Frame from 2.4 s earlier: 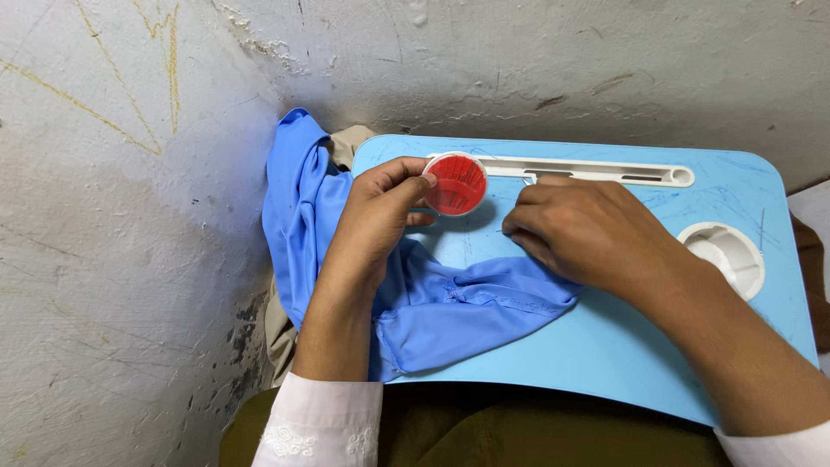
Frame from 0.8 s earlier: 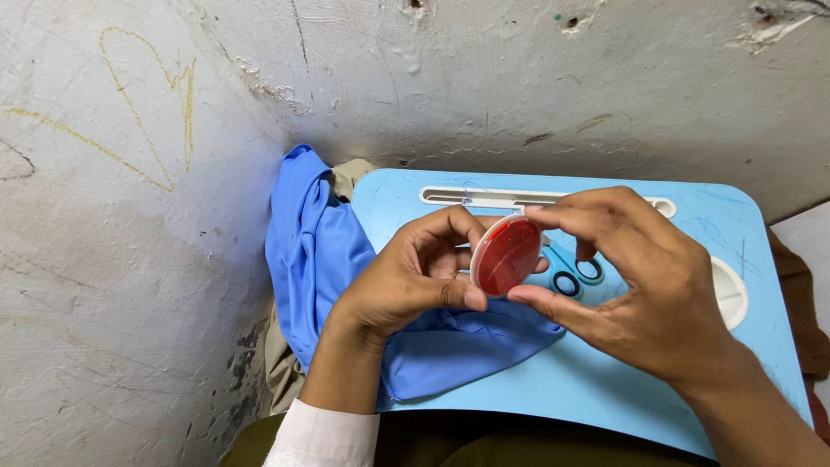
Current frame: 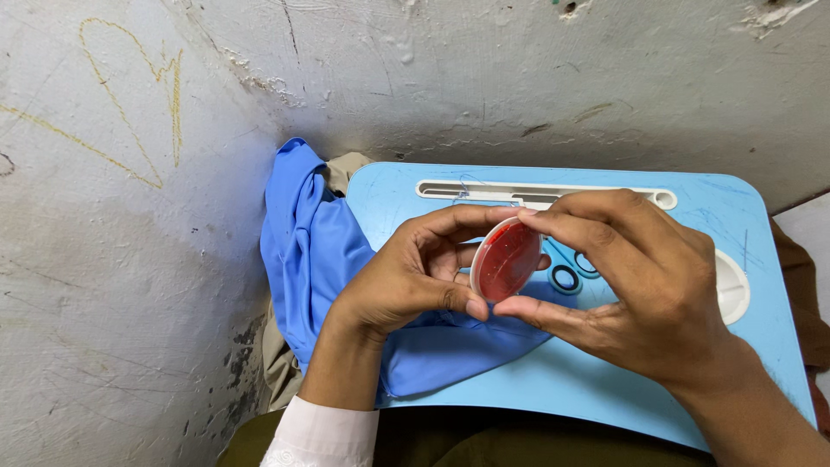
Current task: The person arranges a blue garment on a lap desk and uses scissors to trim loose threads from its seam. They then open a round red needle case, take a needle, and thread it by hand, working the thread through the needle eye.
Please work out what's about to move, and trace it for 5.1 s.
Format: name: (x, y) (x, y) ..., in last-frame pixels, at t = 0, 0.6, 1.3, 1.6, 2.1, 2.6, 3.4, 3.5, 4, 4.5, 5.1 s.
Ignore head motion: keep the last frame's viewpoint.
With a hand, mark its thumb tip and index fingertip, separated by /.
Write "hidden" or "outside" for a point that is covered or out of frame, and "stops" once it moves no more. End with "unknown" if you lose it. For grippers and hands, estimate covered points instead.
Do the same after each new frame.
round red needle case: (506, 259) (510, 272) (507, 278) (504, 276) (506, 276) (505, 254) (496, 260) (495, 258) (448, 213) (440, 226) (444, 239)
left hand: (484, 313)/(517, 211) (477, 321)/(521, 234) (459, 286)/(518, 252) (454, 277)/(515, 249) (450, 263)/(512, 254) (447, 228)/(508, 244) (441, 234)/(495, 258) (444, 234)/(496, 256) (411, 190)/(457, 189) (410, 198)/(439, 212) (428, 207)/(442, 224)
right hand: (498, 307)/(530, 217) (494, 326)/(529, 232) (521, 310)/(532, 234) (517, 338)/(528, 228) (519, 330)/(537, 234) (524, 299)/(549, 224) (524, 297)/(542, 237) (524, 298)/(536, 231) (550, 248)/(532, 226) (513, 276)/(511, 263) (517, 268)/(520, 262)

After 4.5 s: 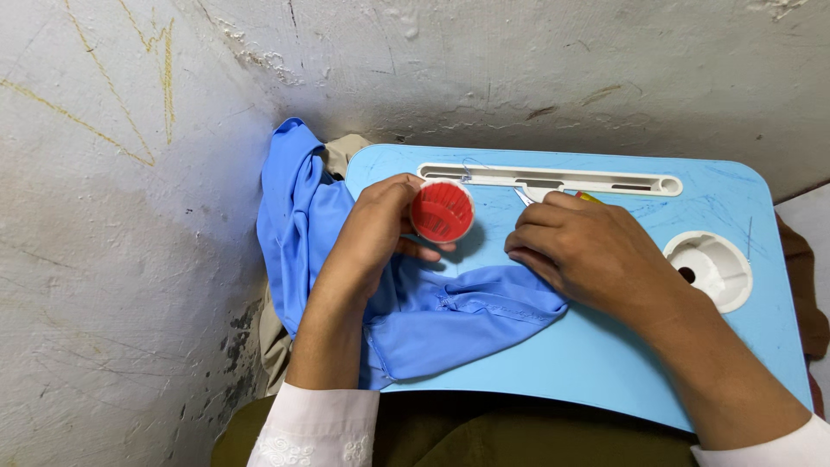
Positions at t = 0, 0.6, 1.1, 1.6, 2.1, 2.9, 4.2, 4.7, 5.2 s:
round red needle case: (441, 211) (444, 226) (443, 224) (444, 232) (445, 244) (449, 251) (452, 264) (455, 271) hidden
blue garment: (383, 296) (383, 296) (383, 296) (383, 296) (383, 296) (383, 296) (383, 296) (383, 296) (350, 283)
left hand: (410, 182)/(441, 197) (429, 191)/(443, 210) (427, 188)/(442, 206) (431, 193)/(442, 216) (439, 207)/(447, 220) (443, 214)/(449, 225) (456, 227)/(460, 228) (460, 246)/(462, 224) (504, 282)/(505, 273)
right hand: (514, 262)/(512, 249) (518, 255)/(521, 248) (524, 253)/(525, 250) (527, 264)/(524, 253) (524, 285)/(523, 259) (531, 261)/(534, 259) (523, 288)/(526, 270) (535, 274)/(534, 266) (537, 284)/(538, 267)

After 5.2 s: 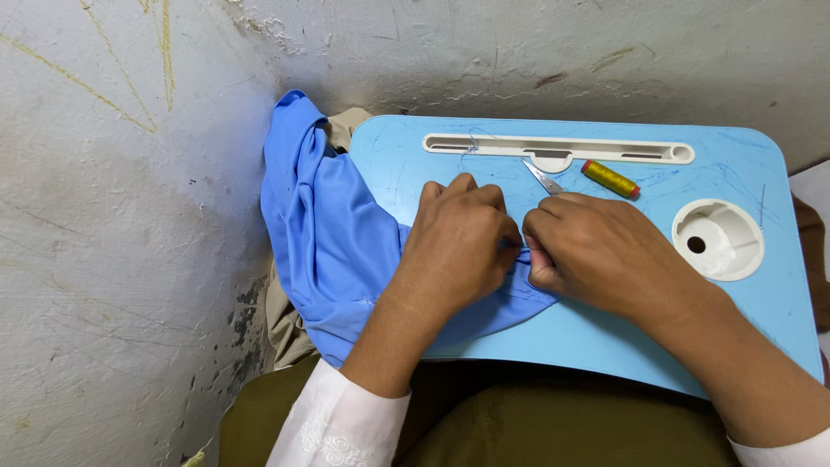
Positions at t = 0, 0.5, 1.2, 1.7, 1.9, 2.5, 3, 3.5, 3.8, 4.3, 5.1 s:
blue garment: (357, 253) (358, 254) (357, 256) (354, 255) (354, 256) (351, 254) (359, 254) (357, 254) (352, 256) (350, 262) (341, 259)
thin sewing needle: (520, 245) (520, 245) (520, 245) (520, 245) (520, 245) hidden hidden hidden hidden (520, 254) (536, 284)
left hand: (510, 255)/(512, 245) (509, 250)/(502, 252) (498, 277)/(498, 277) (499, 277)/(500, 276) (501, 279)/(499, 278) (500, 259)/(496, 261) (507, 251)/(502, 254) (512, 253)/(501, 251) (497, 266)/(492, 266) (514, 311)/(493, 307) (462, 313)/(465, 297)
right hand: (543, 257)/(545, 240) (545, 263)/(546, 246) (542, 255)/(542, 245) (531, 258)/(536, 244) (531, 258)/(539, 247) (538, 255)/(540, 247) (537, 255)/(540, 246) (533, 251)/(539, 243) (533, 261)/(537, 247) (542, 263)/(532, 247) (564, 316)/(527, 278)

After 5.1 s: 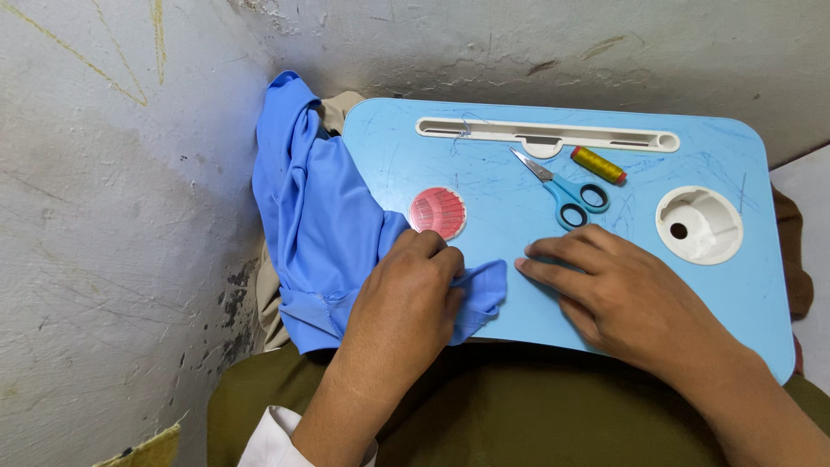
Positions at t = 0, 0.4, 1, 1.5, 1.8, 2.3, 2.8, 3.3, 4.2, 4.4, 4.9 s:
thin sewing needle: (522, 265) (529, 280) (548, 271) (577, 249) (584, 237) (581, 246) (569, 245) (564, 257) (566, 264) stops
left hand: (451, 294)/(454, 278) (439, 287)/(461, 275) (505, 308)/(510, 302) (510, 309)/(513, 306) (520, 314)/(534, 296) (547, 317)/(556, 285) (545, 316)/(553, 287) (547, 306)/(559, 274) (549, 288)/(556, 260) stops
right hand: (551, 299)/(515, 262) (551, 346)/(527, 299) (555, 322)/(547, 293) (585, 294)/(578, 267) (612, 277)/(599, 254) (611, 286)/(592, 255) (613, 278)/(593, 253) (590, 295)/(571, 266) (574, 290)/(579, 269) (569, 286)/(580, 269) (579, 275)/(586, 264)

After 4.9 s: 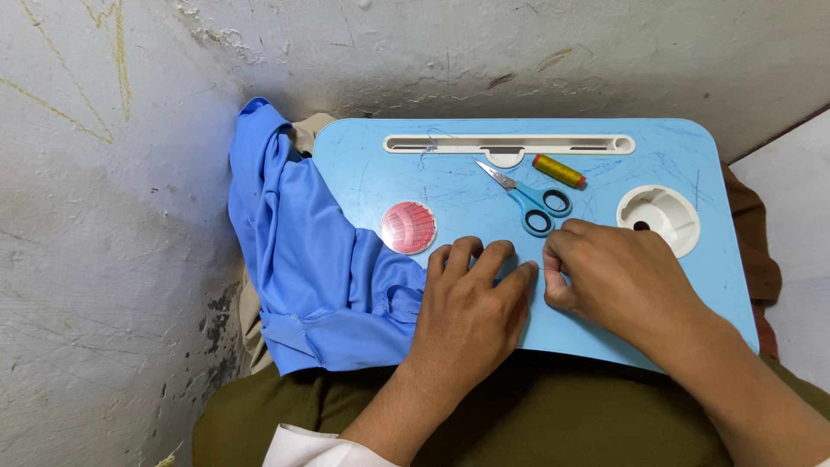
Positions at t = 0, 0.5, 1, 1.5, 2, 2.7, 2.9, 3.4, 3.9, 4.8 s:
thin sewing needle: (540, 272) (540, 273) (540, 279) (539, 285) (539, 291) (542, 330) (543, 337) (547, 342) (546, 344) (530, 213)
left hand: (522, 294)/(531, 267) (519, 285)/(526, 280) (513, 281)/(516, 276) (518, 283)/(518, 275) (544, 357)/(516, 310) (527, 355)/(524, 356) (528, 354)/(526, 355) (530, 338)/(528, 338) (526, 343)/(529, 345) (535, 225)/(521, 226)
right hand: (554, 277)/(561, 266) (549, 277)/(556, 264) (550, 282)/(557, 268) (552, 281)/(553, 264) (564, 302)/(551, 281) (569, 360)/(556, 330) (566, 367)/(559, 334) (559, 351)/(573, 343) (559, 349)/(570, 341) (557, 227)/(543, 200)

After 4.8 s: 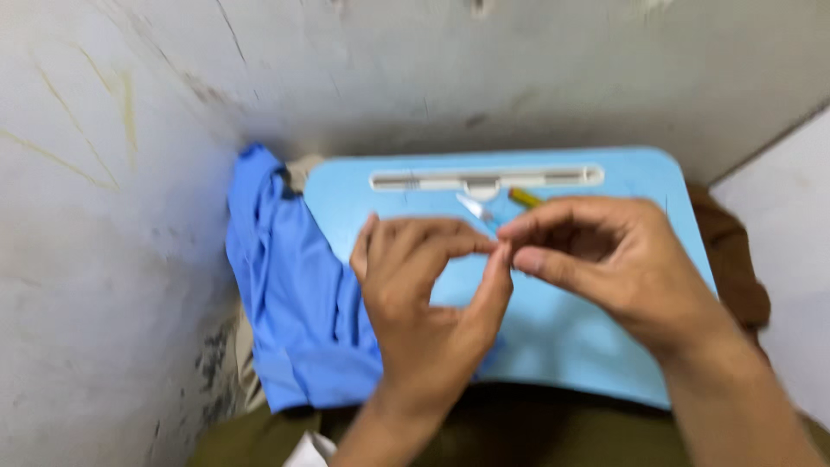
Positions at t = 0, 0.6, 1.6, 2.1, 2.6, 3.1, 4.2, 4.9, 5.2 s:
round red needle case: (395, 256) (395, 256) (395, 256) (395, 256) (399, 258) (418, 232) (452, 257) (462, 272) (464, 274)
thin sewing needle: (503, 243) (499, 297) (498, 296) (494, 279) hidden hidden hidden hidden hidden
left hand: (505, 254)/(491, 256) (499, 302)/(477, 295) (496, 306)/(481, 299) (470, 270)/(461, 254) (410, 296)/(379, 218) (442, 269)/(386, 192) (500, 288)/(413, 235) (512, 298)/(415, 245) (513, 299)/(416, 247)
right hand: (531, 255)/(517, 229) (519, 292)/(507, 293) (519, 285)/(515, 290) (513, 275)/(508, 274) (526, 249)/(519, 243) (501, 260)/(495, 250) (519, 250)/(506, 241) stops

